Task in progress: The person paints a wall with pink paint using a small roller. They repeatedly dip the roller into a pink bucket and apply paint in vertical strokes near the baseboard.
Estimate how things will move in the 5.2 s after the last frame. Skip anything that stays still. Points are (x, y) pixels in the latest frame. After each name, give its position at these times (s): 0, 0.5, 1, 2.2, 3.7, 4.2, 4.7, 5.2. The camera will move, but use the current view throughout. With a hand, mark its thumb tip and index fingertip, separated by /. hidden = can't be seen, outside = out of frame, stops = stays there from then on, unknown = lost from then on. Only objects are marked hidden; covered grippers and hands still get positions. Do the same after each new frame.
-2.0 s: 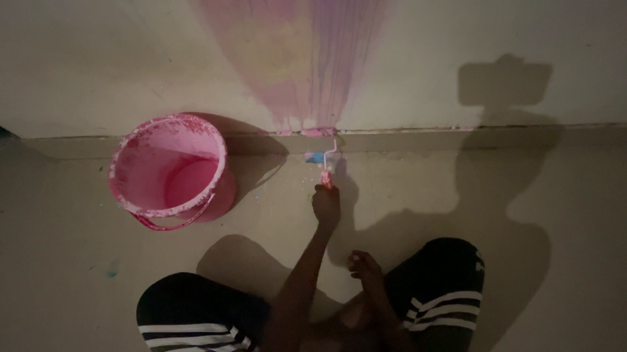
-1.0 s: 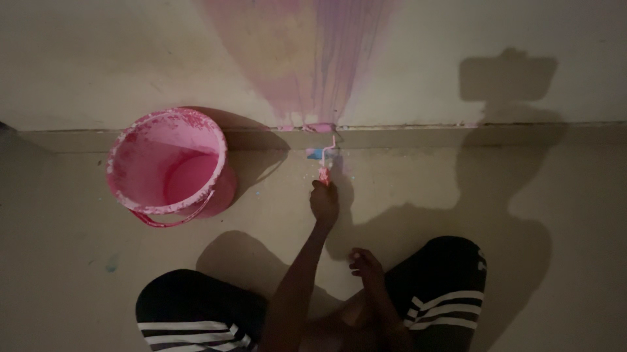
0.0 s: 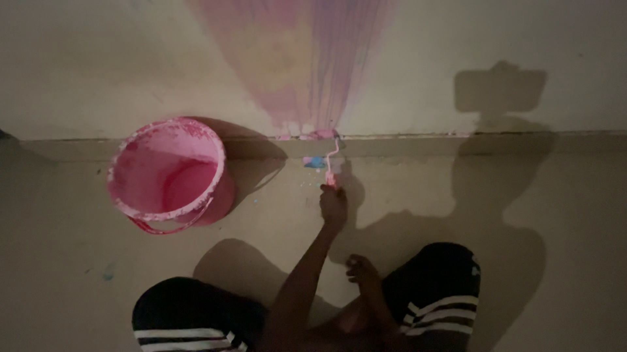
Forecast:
small pink paint roller: (329, 154) (335, 83) (345, 92) (348, 95) (177, 185) (180, 187) (173, 171) (147, 171)
left hand: (342, 182)/(328, 185) (333, 119)/(335, 124) (350, 130)/(337, 129) (352, 136)/(338, 130) (158, 191)/(146, 175) (177, 190)/(168, 176) (163, 181)/(147, 169) (126, 180)/(101, 188)

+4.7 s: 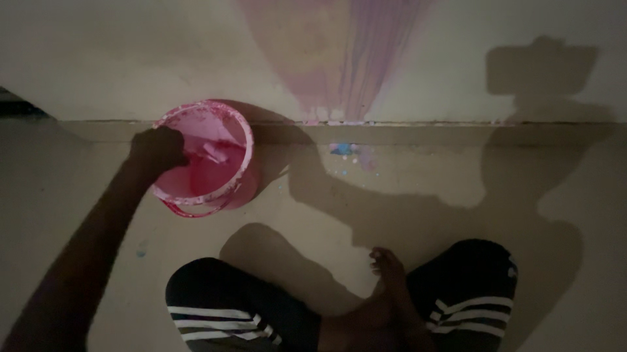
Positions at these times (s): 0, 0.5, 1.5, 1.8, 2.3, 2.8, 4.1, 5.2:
small pink paint roller: (201, 154) (176, 153) (165, 154) (168, 162) (170, 174) (151, 164) outside (271, 29)
left hand: (191, 163)/(175, 151) (157, 162)/(134, 168) (147, 186)/(145, 190) (138, 193)/(138, 199) (155, 214)/(140, 223) (167, 217)/(168, 216) (297, 43)/(276, 40) (298, 85)/(284, 86)

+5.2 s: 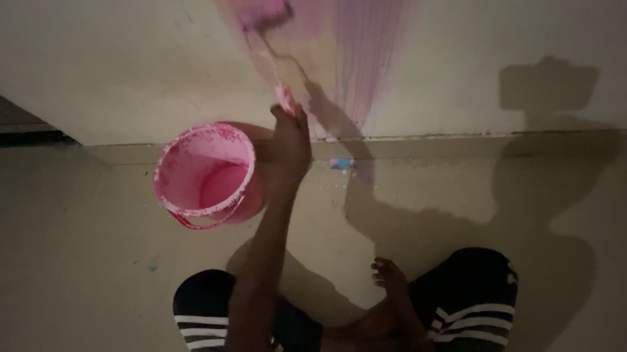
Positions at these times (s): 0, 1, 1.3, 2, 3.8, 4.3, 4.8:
small pink paint roller: (272, 59) (280, 108) (263, 71) (260, 66) hidden (253, 52) (287, 122)
left hand: (298, 106)/(285, 108) (299, 143)/(285, 133) (287, 114)/(275, 109) (284, 111)/(271, 112) unknown

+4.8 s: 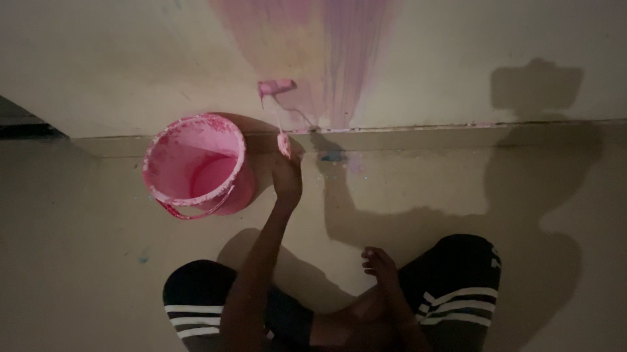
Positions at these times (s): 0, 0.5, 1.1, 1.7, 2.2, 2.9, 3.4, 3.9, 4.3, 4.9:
small pink paint roller: (277, 113) (265, 96) (268, 87) (284, 120) (283, 101) (293, 125) (291, 132) (294, 147) (284, 105) (293, 150)
left hand: (294, 146)/(282, 136) (287, 138)/(273, 131) (290, 129)/(277, 118) (300, 157)/(287, 152) (300, 137)/(288, 136) (306, 158)/(296, 157) (305, 163)/(295, 164) (306, 176)/(295, 180) (300, 148)/(290, 144) (307, 176)/(295, 180)

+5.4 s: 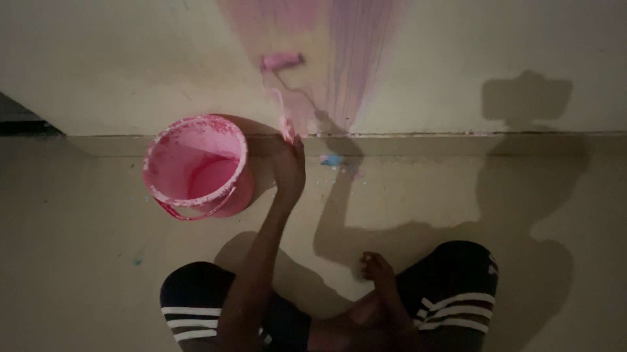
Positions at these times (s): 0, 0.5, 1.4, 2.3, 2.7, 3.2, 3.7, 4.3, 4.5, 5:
small pink paint roller: (280, 93) outside (279, 91) outside (294, 79) (276, 19) (304, 125) (298, 108) (304, 143) (304, 149)
left hand: (299, 139)/(284, 127) (267, 25)/(249, 32) (297, 133)/(287, 132) (281, 16)/(257, 13) (311, 126)/(300, 128) (301, 86)/(287, 88) (315, 162)/(306, 164) (313, 149)/(304, 150) (316, 176)/(305, 177) (315, 180)/(304, 183)

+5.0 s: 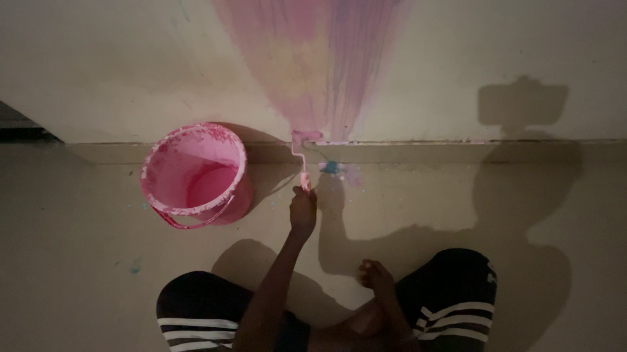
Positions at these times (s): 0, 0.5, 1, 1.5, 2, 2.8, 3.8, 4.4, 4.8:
small pink paint roller: (303, 156) (301, 128) (300, 114) (305, 108) (293, 40) (295, 24) outside outside outside
left hand: (313, 187)/(302, 190) (312, 168)/(302, 165) (311, 156)/(301, 157) (318, 150)/(307, 152) (313, 100)/(299, 104) (313, 84)/(295, 86) outside outside outside
right hand: (363, 253)/(357, 250) (363, 253)/(357, 252) (362, 249)/(356, 250) (361, 250)/(356, 249) (362, 250)/(356, 250) (360, 249)/(354, 247) (357, 246)/(352, 248) stops

